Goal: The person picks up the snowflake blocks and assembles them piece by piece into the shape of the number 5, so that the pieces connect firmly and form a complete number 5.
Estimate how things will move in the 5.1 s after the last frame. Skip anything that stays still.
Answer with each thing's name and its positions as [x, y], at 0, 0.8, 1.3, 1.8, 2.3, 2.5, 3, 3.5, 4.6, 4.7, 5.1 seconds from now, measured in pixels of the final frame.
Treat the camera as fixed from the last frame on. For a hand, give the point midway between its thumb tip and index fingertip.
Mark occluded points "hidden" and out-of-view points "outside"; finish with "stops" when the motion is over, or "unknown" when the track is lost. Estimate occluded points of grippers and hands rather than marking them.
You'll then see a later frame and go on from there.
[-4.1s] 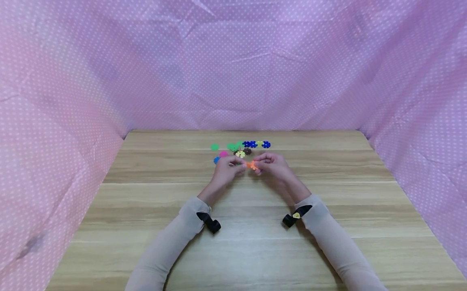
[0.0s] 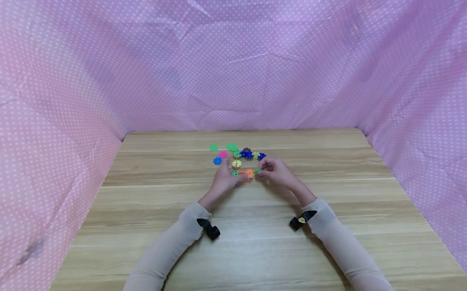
multicolored snowflake block assembly: [236, 163] [236, 161] [233, 160] [233, 160] [232, 160] [231, 160] [231, 160] [231, 161] [238, 173] [238, 174] [234, 176]
left hand: [240, 169] [250, 175] stops

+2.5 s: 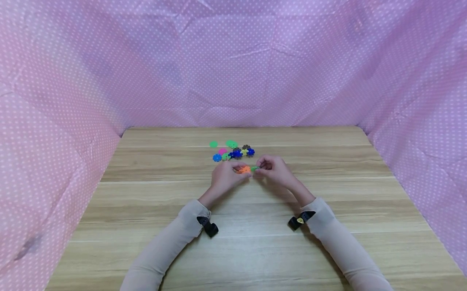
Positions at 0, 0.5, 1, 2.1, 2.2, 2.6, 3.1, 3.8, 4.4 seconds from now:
multicolored snowflake block assembly: [231, 157] [231, 157] [231, 158] [238, 171] [237, 171] [234, 173] [234, 179] [228, 185] [226, 186]
orange snowflake block: [246, 170] [246, 170] [247, 170] [249, 170] [249, 171] [247, 173] [247, 175] [244, 175] [242, 180]
brown snowflake block: [246, 147] [246, 147] [246, 147] [246, 147] [246, 147] [246, 147] [246, 147] [246, 148] [252, 155]
right hand: [255, 171] [254, 171] [256, 172] [257, 172] [256, 172] [254, 175] [258, 158] [244, 149] [251, 154]

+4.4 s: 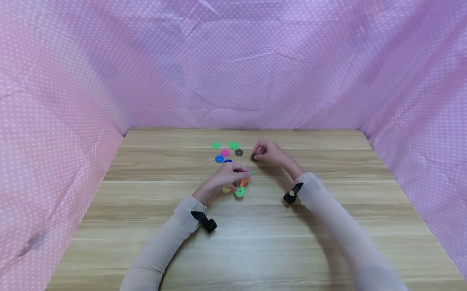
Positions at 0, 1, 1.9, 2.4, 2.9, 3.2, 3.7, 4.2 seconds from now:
multicolored snowflake block assembly: [228, 187] [228, 186] [226, 187] [225, 187] [226, 188] [226, 190] [222, 192] [219, 191]
orange snowflake block: [244, 181] [243, 177] [241, 177] [240, 177] [241, 178] [241, 179] [234, 179] [229, 177]
brown snowflake block: [254, 157] [251, 162] [250, 163] [249, 162] [250, 164] [248, 165] [242, 164] [236, 163]
left hand: [250, 175] [247, 169] [247, 166] [247, 165] [248, 166] [247, 169] [240, 168] [235, 167]
right hand: [254, 156] [252, 160] [250, 161] [249, 161] [249, 163] [249, 162] [246, 155] [238, 155]

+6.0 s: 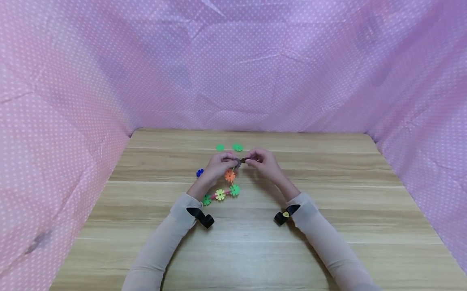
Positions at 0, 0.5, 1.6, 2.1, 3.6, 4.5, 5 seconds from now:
green snowflake block: [239, 148] [239, 148] [239, 148] [239, 148] [241, 149] [249, 156] [247, 158]

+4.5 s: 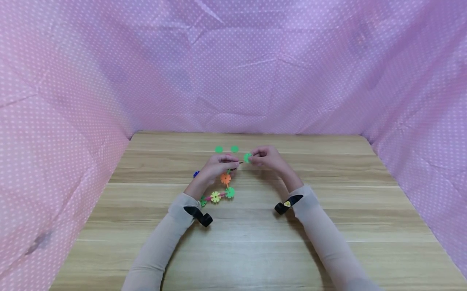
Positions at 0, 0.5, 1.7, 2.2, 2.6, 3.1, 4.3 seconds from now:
orange snowflake block: [225, 179] [226, 178] [226, 179] [226, 181] [224, 183] [217, 180] [211, 176]
green snowflake block: [247, 158] [246, 159] [245, 161] [245, 162] [242, 163] [233, 159] [224, 152]
left hand: [237, 163] [237, 163] [237, 164] [238, 165] [238, 165] [230, 162] [220, 155]
right hand: [248, 158] [246, 160] [245, 163] [245, 164] [241, 166] [244, 159] [227, 162]

